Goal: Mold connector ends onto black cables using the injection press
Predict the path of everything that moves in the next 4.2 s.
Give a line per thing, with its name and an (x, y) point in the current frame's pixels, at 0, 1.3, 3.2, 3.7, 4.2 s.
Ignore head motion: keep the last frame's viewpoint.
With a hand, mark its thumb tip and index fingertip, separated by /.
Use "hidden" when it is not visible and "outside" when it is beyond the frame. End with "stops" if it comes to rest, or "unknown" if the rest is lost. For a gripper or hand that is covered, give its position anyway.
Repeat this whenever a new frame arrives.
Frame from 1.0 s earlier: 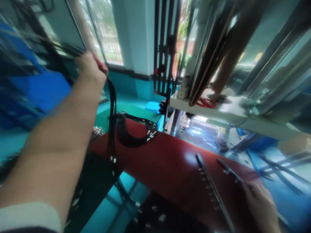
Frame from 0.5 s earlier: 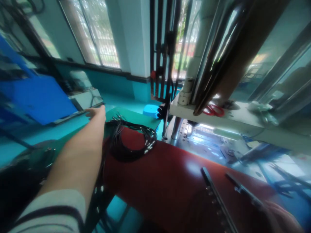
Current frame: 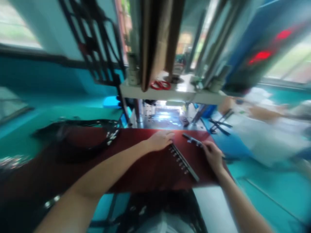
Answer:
black cable bundle: (159, 181) (144, 205) (168, 146) (168, 148) (169, 150)
metal connector holder bar: (185, 161) (178, 153) hidden hidden hidden
left hand: (173, 141)/(176, 136) (142, 229)/(144, 216) (179, 123)/(180, 125) (181, 127)/(181, 128) (169, 116)/(169, 115)
right hand: (204, 144)/(203, 144) (193, 178)/(188, 167) unknown

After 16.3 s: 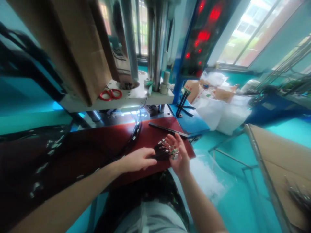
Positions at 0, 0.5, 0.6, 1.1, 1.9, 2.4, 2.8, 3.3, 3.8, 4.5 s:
black cable bundle: (155, 155) (156, 156) (157, 153) (156, 148) (155, 150) (154, 150) (154, 150) (157, 148) stops
metal connector holder bar: (169, 130) (169, 130) (169, 130) (170, 135) (163, 134) (168, 135) (168, 135) stops
left hand: (158, 161)/(156, 162) (169, 157)/(167, 158) (168, 155)/(164, 155) (165, 149)/(163, 150) (165, 151)/(164, 155) (165, 142)/(162, 147) (163, 140)/(162, 146) (164, 146)/(162, 149) (165, 146)/(162, 150) (166, 145)/(162, 147)
right hand: (179, 144)/(175, 133) (166, 137)/(159, 130) (170, 135)/(162, 129) (175, 146)/(175, 147) (166, 143)/(161, 147) (170, 143)/(167, 138) stops

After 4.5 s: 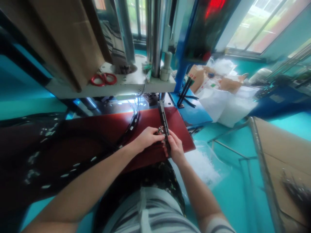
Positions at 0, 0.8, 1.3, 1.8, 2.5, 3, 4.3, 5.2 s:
left hand: (165, 137)/(161, 139) (164, 137)/(158, 141) (161, 130)/(156, 131) (162, 132)/(158, 133) (159, 124)/(153, 123) (161, 126)/(158, 128) (158, 122)/(154, 123) (154, 117)/(150, 123)

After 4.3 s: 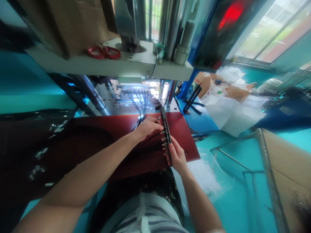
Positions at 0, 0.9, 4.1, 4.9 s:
black cable bundle: (132, 130) (132, 130) (143, 115) (165, 155)
black cable bundle: (152, 142) (151, 143) (153, 150) (153, 150)
metal connector holder bar: (167, 134) (167, 133) (173, 137) (173, 137)
left hand: (164, 128)/(160, 129) (160, 123)/(156, 129) (148, 94)/(153, 96) (175, 135)/(175, 143)

